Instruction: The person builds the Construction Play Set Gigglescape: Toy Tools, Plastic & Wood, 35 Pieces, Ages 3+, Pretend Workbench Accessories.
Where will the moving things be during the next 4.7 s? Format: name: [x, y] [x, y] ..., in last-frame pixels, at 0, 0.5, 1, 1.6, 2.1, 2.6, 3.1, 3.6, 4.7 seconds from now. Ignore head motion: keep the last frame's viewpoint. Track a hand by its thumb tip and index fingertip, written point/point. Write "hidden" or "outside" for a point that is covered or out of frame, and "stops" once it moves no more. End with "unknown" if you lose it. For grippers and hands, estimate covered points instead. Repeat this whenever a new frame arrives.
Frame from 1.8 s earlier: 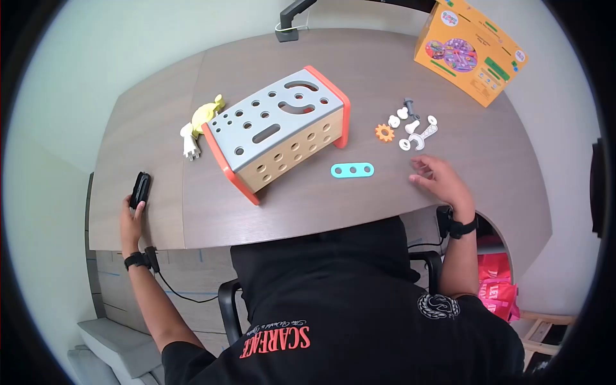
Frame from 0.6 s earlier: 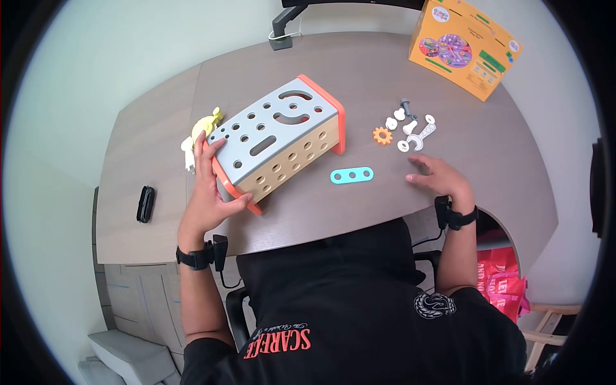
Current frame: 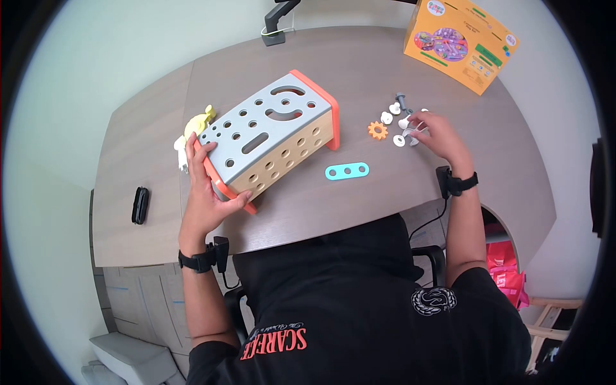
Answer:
gray toy bolt: [400, 100] [400, 100] [400, 100] [400, 100] [411, 83] [357, 162] [320, 160] [309, 151] [302, 143]
left hand: [250, 195]/[214, 142] [249, 195]/[214, 143] [250, 195]/[214, 143] [251, 195]/[214, 144] [250, 195]/[215, 143] [250, 195]/[215, 144] [250, 195]/[216, 143] [250, 196]/[216, 143] [253, 195]/[231, 145]
right hand: [412, 135]/[411, 122] [392, 129]/[393, 114] [418, 127]/[424, 119] [412, 98]/[415, 86] [405, 87]/[405, 74] [355, 171]/[355, 151] [317, 178]/[322, 157] [303, 167]/[306, 145] [325, 146]/[333, 111]

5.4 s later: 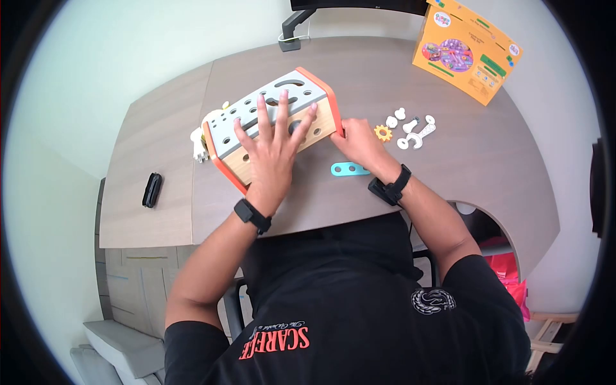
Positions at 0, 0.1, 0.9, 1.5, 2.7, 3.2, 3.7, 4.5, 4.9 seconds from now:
wooden toy workbench toolbox with orange ends: [272, 129] [271, 126] [259, 110] [282, 125] [308, 142] stops
gray toy bolt: [294, 126] [290, 120] [227, 102] [256, 116] [283, 127] stops
gray toy nut: [417, 118] [417, 118] [417, 115] [361, 79] [286, 125] stops
left hand: [278, 143]/[314, 106] [275, 136]/[310, 97] [228, 120]/[228, 97] [255, 122]/[257, 113] [281, 151]/[270, 113] [281, 148]/[277, 116] stops
right hand: [336, 135]/[341, 138] [334, 130]/[340, 135] [420, 121]/[413, 113] [367, 86]/[363, 73] [286, 124]/[288, 120] [284, 109]/[291, 134] [285, 101]/[291, 140] [279, 116]/[287, 138] [280, 121]/[283, 121]

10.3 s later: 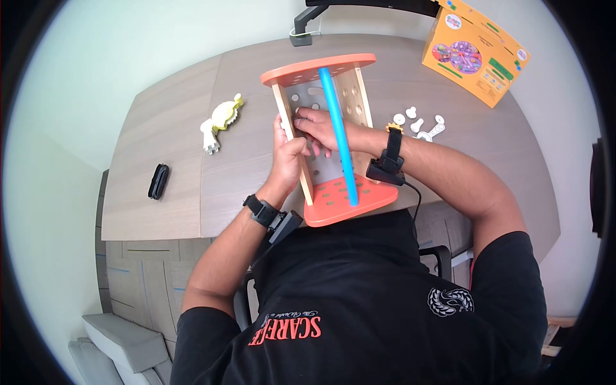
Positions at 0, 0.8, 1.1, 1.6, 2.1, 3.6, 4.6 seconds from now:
wooden toy workbench toolbox with orange ends: [327, 139] [328, 138] [322, 135] [301, 102] [284, 107] [288, 123] [282, 128]
gray toy bolt: hidden hidden [272, 117] [252, 109] [284, 126] [306, 130] [306, 130]
left hand: [306, 147]/[303, 116] [307, 149]/[304, 115] [300, 138]/[258, 94] [293, 126]/[233, 68] [299, 139]/[296, 95] [244, 164]/[231, 103] [244, 161]/[222, 103]
right hand: [295, 122]/[294, 128] [294, 121]/[297, 132] [322, 99]/[304, 120] [385, 86]/[368, 88] [343, 113]/[350, 86] [332, 116]/[323, 87] [401, 126]/[405, 112]

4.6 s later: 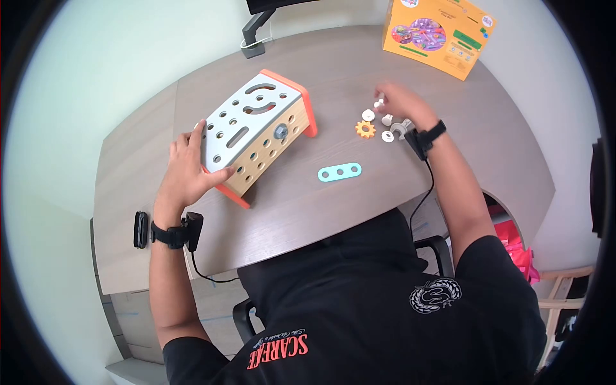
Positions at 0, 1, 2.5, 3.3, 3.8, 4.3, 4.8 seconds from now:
orange toy gear: [365, 129] [271, 161] [254, 162] [252, 159] [252, 157] [253, 155] [257, 160]
long white toy peg: [387, 119] [387, 119] [277, 175] [260, 167] stops
left hand: [228, 173]/[198, 123] [262, 167]/[206, 126] [248, 172]/[206, 127] [254, 170]/[208, 125] [252, 166]/[207, 125] [253, 163]/[209, 125] [252, 153]/[210, 124]
right hand: [373, 111]/[375, 97] [281, 177]/[277, 163] [294, 179]/[281, 175] [270, 165]/[242, 134] [267, 163]/[243, 135] stops

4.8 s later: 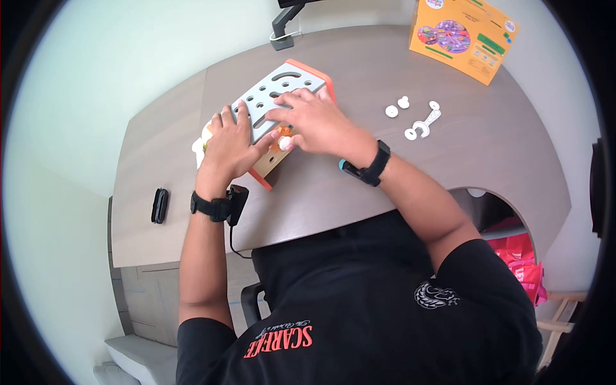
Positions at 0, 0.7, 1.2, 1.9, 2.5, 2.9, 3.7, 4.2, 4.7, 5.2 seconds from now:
short white toy peg: [403, 102] [403, 102] [403, 102] [403, 102] [393, 102] [383, 80] [311, 77] stops
left hand: [276, 134]/[237, 104] [275, 134]/[239, 99] [273, 137]/[239, 98] [281, 142]/[246, 96] [277, 141]/[242, 97] stops
right hand: [292, 141]/[270, 117] [288, 148]/[271, 121] [286, 153]/[271, 121] [296, 151]/[289, 116] [395, 111]/[389, 97] [379, 87]/[385, 75] [322, 74]/[308, 70] [297, 83]/[318, 73] [313, 79]/[307, 76] [296, 79]/[333, 72]

